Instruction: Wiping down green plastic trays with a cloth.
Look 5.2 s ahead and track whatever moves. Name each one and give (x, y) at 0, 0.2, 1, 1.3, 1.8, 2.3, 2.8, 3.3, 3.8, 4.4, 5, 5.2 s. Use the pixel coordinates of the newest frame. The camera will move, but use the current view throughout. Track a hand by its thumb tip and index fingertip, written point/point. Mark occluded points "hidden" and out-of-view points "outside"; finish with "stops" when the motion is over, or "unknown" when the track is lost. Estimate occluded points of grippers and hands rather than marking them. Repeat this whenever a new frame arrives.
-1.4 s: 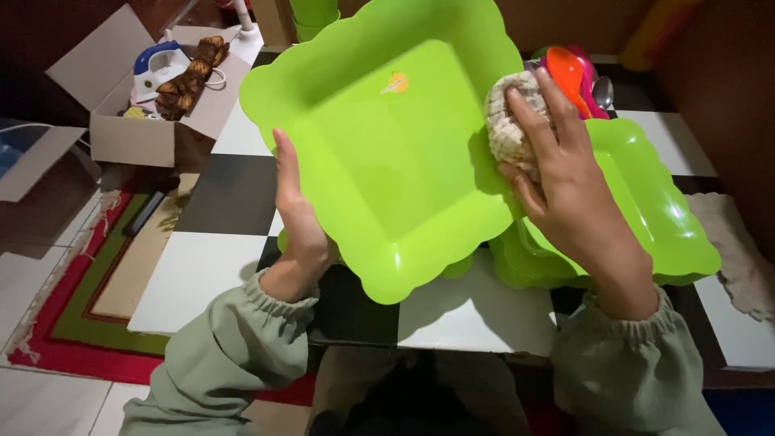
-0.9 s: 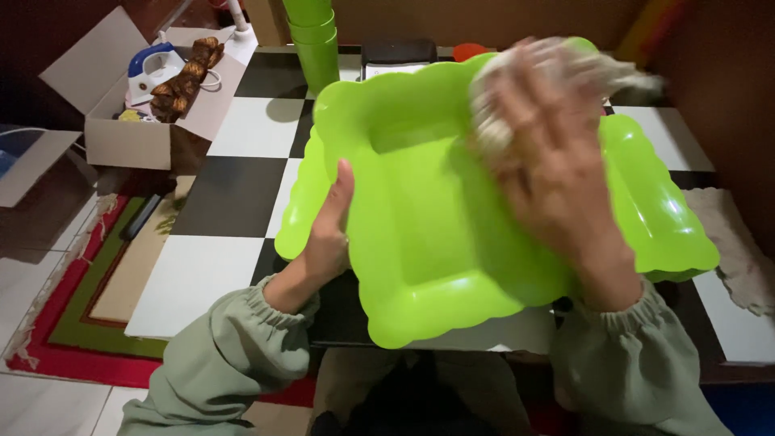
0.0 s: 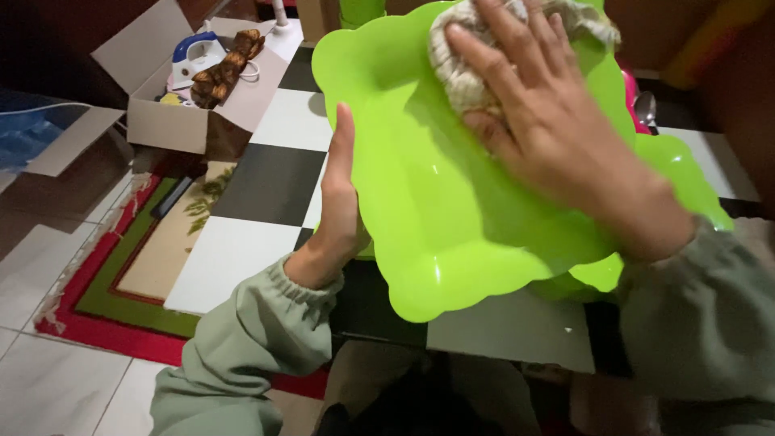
green scalloped plastic tray: (478, 157) (450, 138) (460, 125) (463, 145) (447, 124) (437, 107) (429, 123) (472, 170) (486, 177) (677, 78) (514, 88) (504, 114)
crumpled off-white cloth: (503, 48) (525, 40) (430, 171) (460, 95) (461, 145) (418, 202) (548, 129) (589, 94) (690, 124) (710, 193) (492, 188) (610, 105)
left hand: (339, 110)/(412, 94) (342, 110)/(407, 105) (347, 138)/(404, 124) (359, 143)/(397, 120) (342, 141)/(389, 121) (324, 135)/(378, 114) (318, 125)/(371, 100) (367, 150)/(410, 138) (384, 178)/(375, 144) (474, 184)/(456, 101) (429, 150)/(460, 145) (435, 133)/(460, 123)
right hand: (469, 114)/(461, 32) (483, 106)/(477, 18) (406, 232)/(391, 174) (433, 162)/(425, 103) (435, 207)/(431, 147) (410, 261)/(387, 209) (515, 186)/(510, 135) (555, 156)/(547, 98) (646, 131)/(655, 99) (638, 160)/(669, 129) (484, 201)/(495, 163) (588, 137)/(619, 83)

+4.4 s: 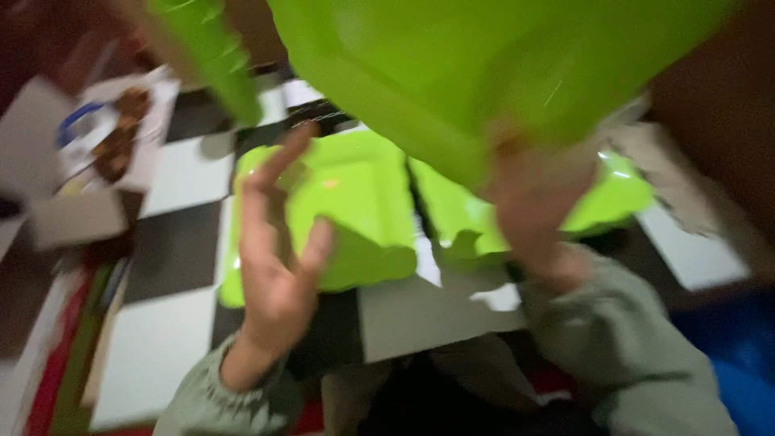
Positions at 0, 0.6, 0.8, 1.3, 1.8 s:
green scalloped plastic tray: (496, 55) (375, 95) (373, 125) (383, 139) (371, 130)
crumpled off-white cloth: (563, 155) (376, 206) (451, 95) (430, 122) (388, 140)
left hand: (330, 224)/(293, 143) (312, 183)/(345, 166) (304, 169)/(337, 145) (314, 175)/(344, 152) (295, 185)/(330, 171)
right hand: (491, 142)/(512, 103) (378, 219)/(364, 185) (449, 129)/(446, 75) (412, 167)/(413, 93) (389, 174)/(348, 154)

